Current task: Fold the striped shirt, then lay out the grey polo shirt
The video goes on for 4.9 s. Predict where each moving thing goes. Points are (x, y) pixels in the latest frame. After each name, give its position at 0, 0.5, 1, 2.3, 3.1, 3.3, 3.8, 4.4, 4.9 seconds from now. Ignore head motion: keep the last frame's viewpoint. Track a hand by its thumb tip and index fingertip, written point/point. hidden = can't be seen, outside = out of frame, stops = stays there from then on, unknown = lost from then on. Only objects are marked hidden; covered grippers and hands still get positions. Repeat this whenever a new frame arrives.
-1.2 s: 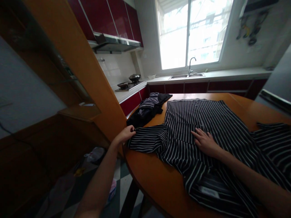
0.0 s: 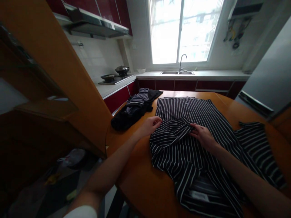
black and white striped shirt: (192, 139) (191, 139) (191, 140) (194, 138) (198, 141) (197, 142) (194, 143) (190, 140) (191, 138)
left hand: (161, 123)/(162, 124) (153, 158)/(159, 159) (158, 121)/(157, 122) (160, 162)/(165, 156) (154, 166)/(155, 166) (151, 162)/(151, 166) (167, 144)/(170, 137) (163, 128)/(160, 121) (166, 129)/(167, 120)
right hand: (194, 124)/(190, 125) (200, 121)/(197, 119) (191, 120)/(193, 117) (192, 121)/(194, 115) (181, 199)/(179, 201) (185, 206)/(183, 208) (188, 129)/(182, 125) (189, 134)/(188, 125) (189, 134)/(189, 125)

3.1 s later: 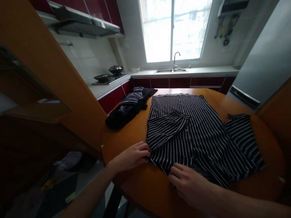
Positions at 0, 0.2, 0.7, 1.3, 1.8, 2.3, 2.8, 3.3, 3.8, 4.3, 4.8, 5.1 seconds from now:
black and white striped shirt: (187, 133) (187, 134) (185, 135) (183, 134) (183, 132) stops
left hand: (148, 160)/(149, 160) (145, 157)/(146, 160) (160, 139)/(164, 132) (158, 124)/(155, 118) (159, 125)/(161, 117) (168, 152)/(177, 142) (158, 128)/(159, 121) (164, 134)/(167, 123) (169, 147)/(174, 133) (172, 169)/(187, 159) (173, 166)/(187, 151) (175, 169)/(189, 156)
right hand: (174, 187)/(172, 189) (178, 193)/(176, 195) (181, 124)/(175, 120) (182, 129)/(182, 120) (182, 129)/(182, 120) (181, 127)/(178, 118) (178, 133)/(175, 123) unknown

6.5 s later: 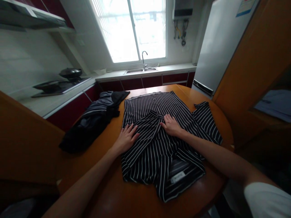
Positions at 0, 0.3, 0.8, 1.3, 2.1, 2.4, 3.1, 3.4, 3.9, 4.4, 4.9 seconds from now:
left hand: (138, 133)/(138, 126) (143, 135)/(144, 126) (134, 130)/(130, 125) (129, 128)/(133, 121) (138, 133)/(137, 125) (136, 132)/(136, 124) (136, 132)/(136, 124) (136, 132)/(135, 124) (137, 132)/(136, 124) (137, 132)/(136, 124) (144, 127)/(144, 118)
right hand: (160, 122)/(164, 116) (155, 131)/(153, 121) (156, 130)/(155, 121) unknown

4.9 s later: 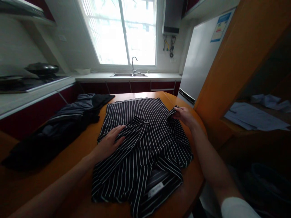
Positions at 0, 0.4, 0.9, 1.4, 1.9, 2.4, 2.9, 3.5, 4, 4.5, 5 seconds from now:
left hand: (125, 136)/(126, 125) (163, 122)/(161, 111) (147, 112)/(147, 111) (140, 119)/(142, 119) (139, 120)/(141, 119) (138, 119)/(141, 118) (123, 104)/(126, 102) (145, 124)/(148, 120) (146, 126)/(148, 121) stops
right hand: (174, 108)/(173, 110) (166, 110)/(164, 112) (171, 113)/(169, 113) (167, 119)/(166, 119) (170, 118)/(171, 121) (180, 113)/(177, 113) (180, 116)/(177, 115) (179, 116)/(176, 116) (175, 113)/(172, 110) (171, 122)/(176, 118) (173, 119)/(172, 120)

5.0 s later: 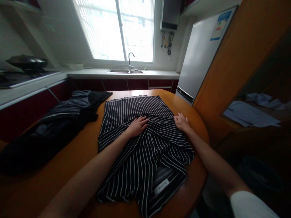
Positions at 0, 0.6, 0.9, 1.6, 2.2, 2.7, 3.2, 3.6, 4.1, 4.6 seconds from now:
left hand: (147, 125)/(149, 120) (147, 125)/(150, 120) (148, 125)/(149, 120) (137, 118)/(141, 115) (142, 121)/(144, 119) (140, 120)/(144, 119) (144, 121)/(147, 117) (148, 125)/(149, 119) stops
right hand: (174, 117)/(173, 118) (179, 116)/(176, 117) (172, 118)/(169, 114) (173, 117)/(173, 113) (176, 119)/(177, 119) (177, 121)/(176, 119) (173, 119)/(169, 115) (170, 122)/(170, 118) (176, 118)/(175, 119) (178, 117)/(176, 117)

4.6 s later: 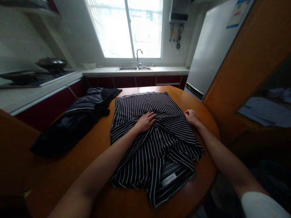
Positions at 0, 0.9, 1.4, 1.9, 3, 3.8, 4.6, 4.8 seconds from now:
black and white striped shirt: (152, 128) (152, 128) (152, 128) (152, 128) (152, 128) (154, 130) (153, 134) (153, 135)
left hand: (155, 120)/(156, 115) (155, 121)/(156, 115) (155, 121)/(156, 115) (155, 121)/(156, 116) (135, 193)/(143, 170) (117, 187)/(129, 178) (100, 189)/(108, 187) (110, 195)/(122, 183)
right hand: (186, 113)/(184, 114) (179, 116)/(181, 111) (181, 114)/(180, 109) (181, 135)/(176, 127) (200, 129)/(194, 123) (198, 161)/(192, 155) (197, 170)/(193, 172) (197, 175)/(187, 168)

